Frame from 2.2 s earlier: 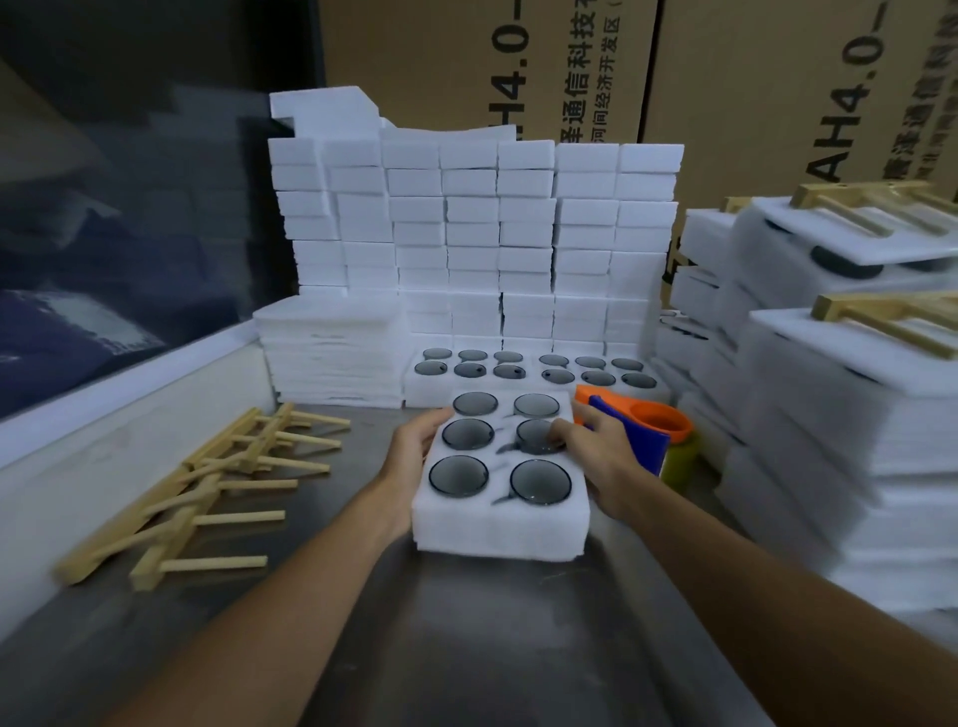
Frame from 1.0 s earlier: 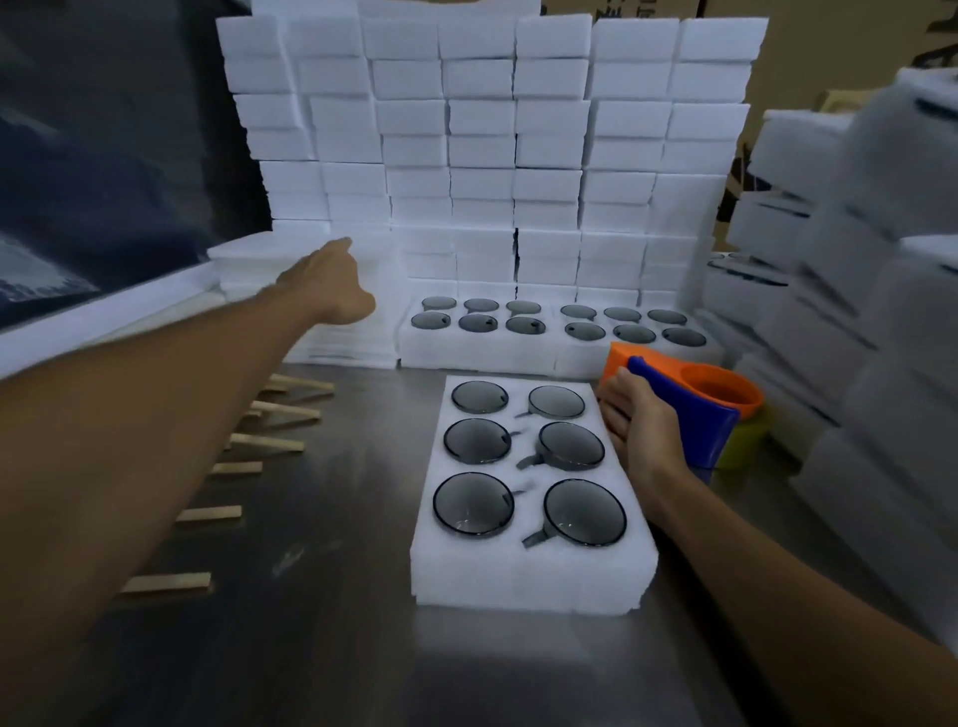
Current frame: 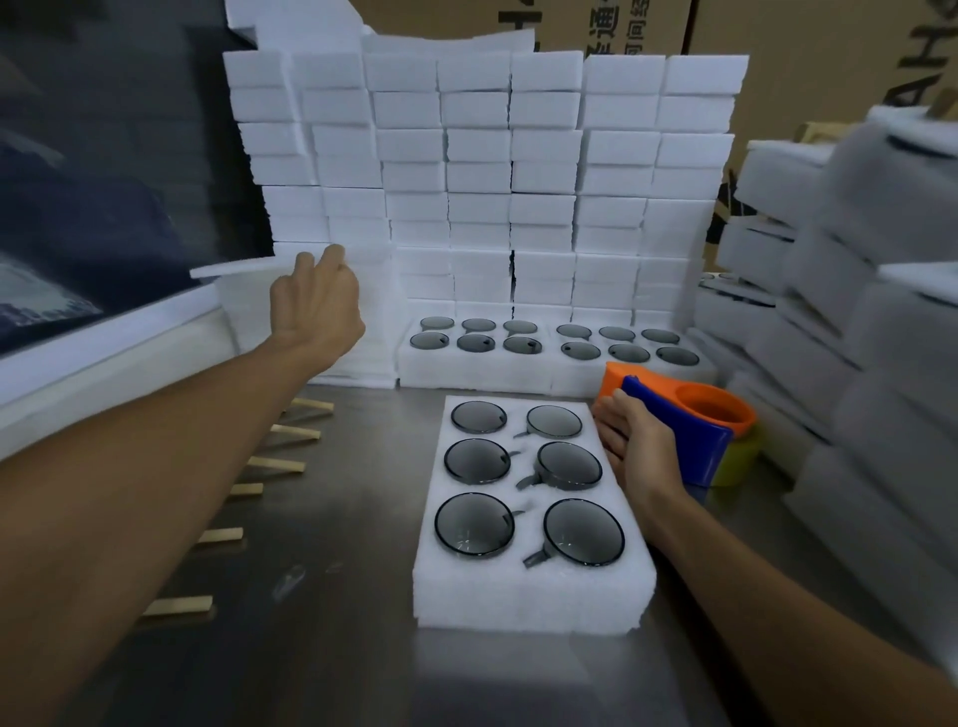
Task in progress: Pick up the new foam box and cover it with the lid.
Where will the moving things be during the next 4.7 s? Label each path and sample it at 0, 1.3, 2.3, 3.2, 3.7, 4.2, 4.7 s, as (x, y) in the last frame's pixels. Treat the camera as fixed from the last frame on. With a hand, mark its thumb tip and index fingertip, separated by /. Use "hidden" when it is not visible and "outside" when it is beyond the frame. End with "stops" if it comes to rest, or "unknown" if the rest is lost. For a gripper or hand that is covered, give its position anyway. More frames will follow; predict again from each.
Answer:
white foam box with glass cups: (528, 513) (528, 513) (528, 513) (528, 513) (528, 513) (526, 570) (528, 565)
white foam lid sheet: (277, 264) (552, 305) (527, 464) (530, 490) (531, 488) (525, 481) (515, 476)
left hand: (329, 303)/(329, 295) (442, 373)/(414, 321) (453, 422)/(448, 409) (454, 443)/(483, 399) (454, 436)/(468, 398) (485, 447)/(452, 391) (490, 438)/(489, 431)
right hand: (607, 397)/(590, 398) (614, 340)/(600, 335) (607, 443)/(586, 446) (574, 482)/(555, 424) (558, 468)/(551, 418) (530, 444)/(552, 401) (517, 437)/(530, 455)

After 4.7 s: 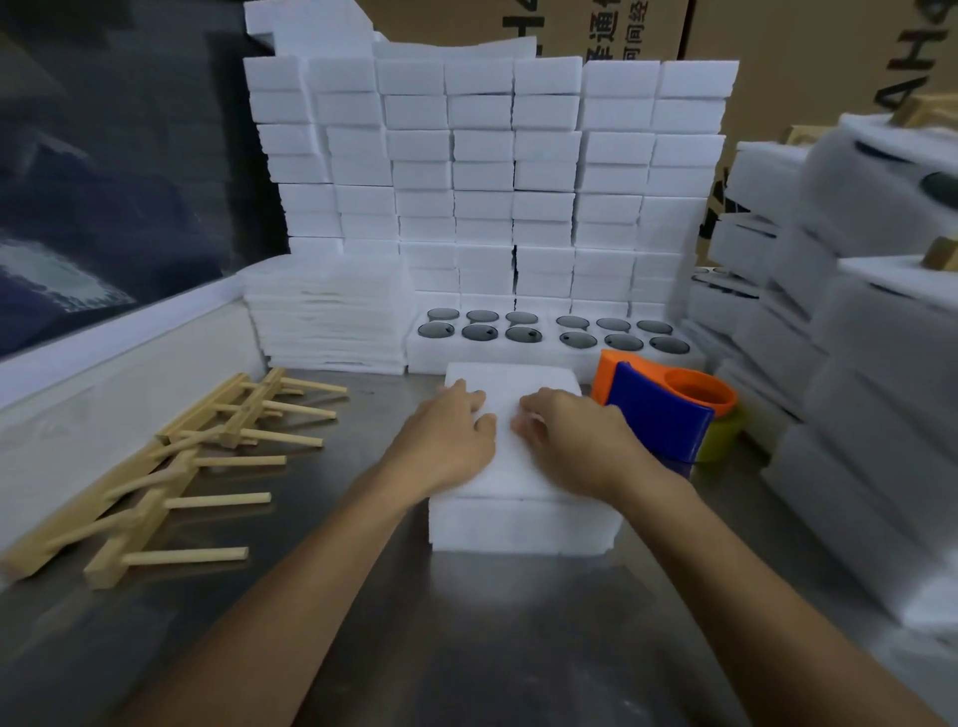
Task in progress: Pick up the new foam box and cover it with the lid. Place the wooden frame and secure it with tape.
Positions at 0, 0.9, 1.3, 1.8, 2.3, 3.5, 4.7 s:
wooden frame with three pegs: (274, 408) (281, 406) (295, 397) (453, 338) (499, 392) (499, 405) (501, 403)
blue and orange tape dispenser: (666, 406) (666, 406) (666, 406) (666, 406) (666, 406) (666, 406) (663, 352)
left hand: (492, 415)/(491, 410) (294, 433)/(262, 429) (281, 414)/(277, 411) (429, 340)/(429, 323) (500, 387)/(493, 395) (475, 398)/(489, 369) (478, 402)/(490, 375)
right hand: (517, 413)/(529, 431) (558, 396)/(551, 393) (568, 392)/(558, 385) (567, 392)/(558, 392) (550, 402)/(546, 396) (552, 417)/(544, 394) (639, 337)/(687, 356)

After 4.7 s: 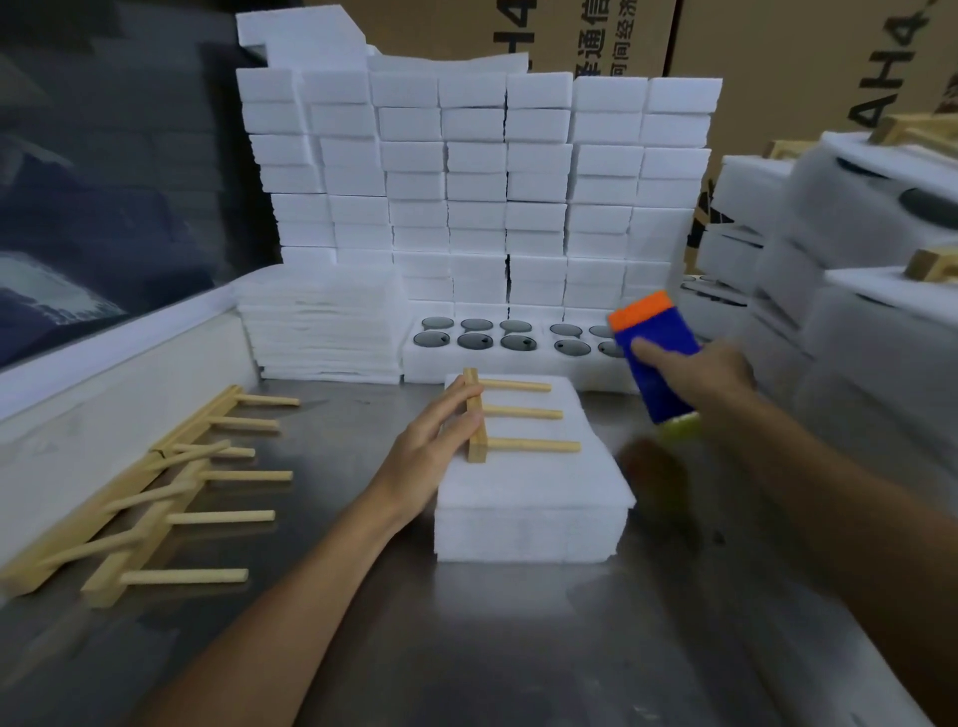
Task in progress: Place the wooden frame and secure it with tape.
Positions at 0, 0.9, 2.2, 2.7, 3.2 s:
blue and orange tape dispenser: (659, 360) (630, 338) (561, 365) (606, 348) (581, 366)
left hand: (479, 411)/(490, 384) (462, 383)/(465, 360) (425, 379)/(444, 377) (393, 387)/(404, 390) (391, 391)/(391, 411)
right hand: (634, 345)/(680, 363) (622, 264)/(601, 316) (517, 323)/(547, 340) (555, 325)/(587, 326) (527, 361)/(562, 348)

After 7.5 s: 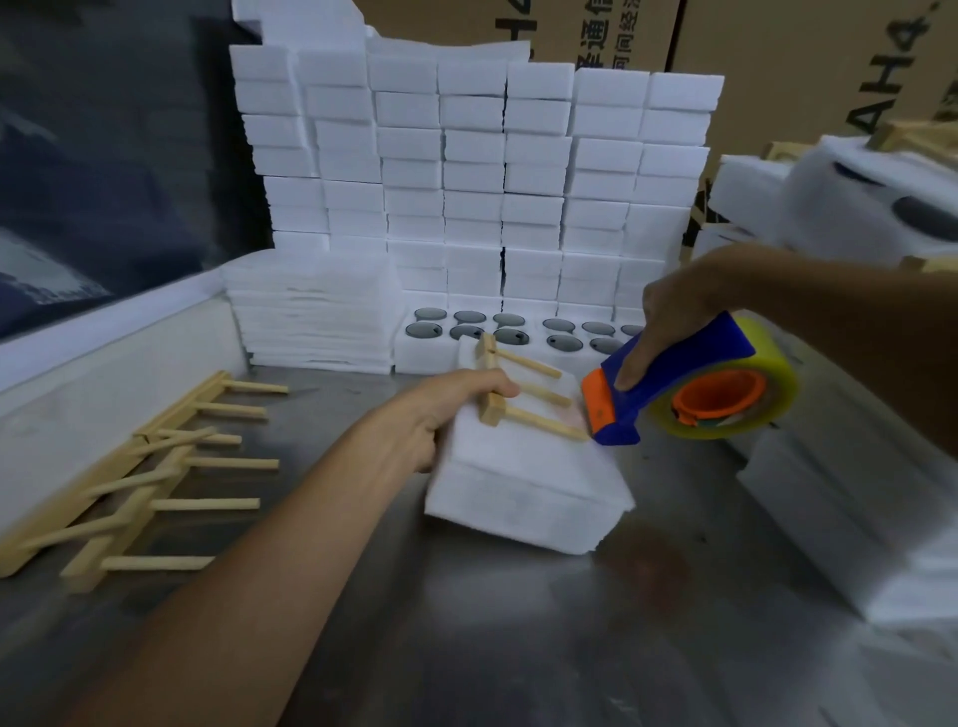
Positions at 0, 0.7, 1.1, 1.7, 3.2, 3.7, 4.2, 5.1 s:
white foam box with glass cups: (519, 510) (423, 527) (430, 528) (432, 525) (435, 528) (434, 528) (422, 522) (426, 524)
white foam lid sheet: (528, 439) (443, 458) (451, 478) (455, 477) (458, 476) (457, 474) (428, 456) (438, 430)
wooden frame with three pegs: (516, 388) (453, 387) (418, 375) (425, 376) (451, 403) (450, 403) (418, 407) (418, 403)
blue and orange tape dispenser: (692, 381) (615, 412) (626, 413) (688, 375) (618, 436) (605, 411) (632, 416) (632, 416)
left hand: (522, 404)/(517, 404) (498, 415)/(491, 339) (523, 447)/(494, 392) (524, 446)/(494, 391) (518, 446)/(468, 376) (517, 446)/(469, 378) (420, 376)/(408, 339) (375, 365)/(411, 380)
right hand: (624, 388)/(650, 354) (555, 400)/(591, 383) (577, 396)/(612, 391) (611, 398)/(638, 376) (549, 413)/(598, 405) (584, 401)/(630, 412) (435, 383)/(454, 356) (488, 379)/(482, 381)

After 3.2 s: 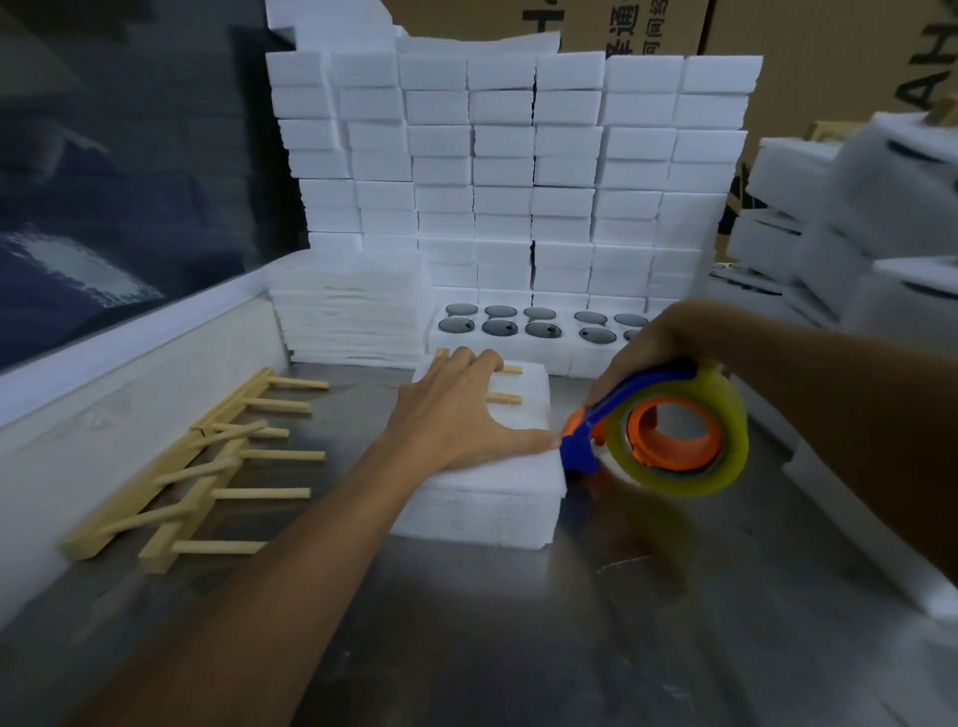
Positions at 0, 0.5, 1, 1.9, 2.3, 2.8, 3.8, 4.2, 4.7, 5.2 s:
white foam box with glass cups: (476, 519) (475, 518) (463, 512) (468, 514) (471, 514) (475, 514) (520, 515) (465, 466) (379, 430) (383, 436)
white foam lid sheet: (497, 468) (496, 466) (467, 448) (477, 422) (478, 422) (482, 422) (521, 424) (465, 376) (394, 364) (396, 369)
wooden frame with three pegs: (491, 396) (490, 396) (456, 400) (458, 396) (458, 396) (462, 395) (504, 400) (445, 350) (381, 339) (379, 350)
blue and orange tape dispenser: (659, 427) (643, 403) (672, 408) stops
left hand: (560, 437)/(506, 369) (560, 437)/(508, 370) (458, 370)/(446, 334) (416, 360)/(448, 374) (387, 351)/(449, 377) (417, 380)/(422, 402) (448, 393)/(456, 407) (431, 392)/(423, 391) (359, 362)/(348, 359) (357, 372)/(348, 377)
right hand: (588, 404)/(636, 397) (621, 394)/(669, 404) (474, 376)/(490, 350) (526, 372)/(518, 374) (557, 365)/(505, 381) (569, 398)/(522, 404) (584, 435)/(577, 429) (518, 404)/(514, 391) (421, 378)/(427, 377) (419, 384)/(426, 395)

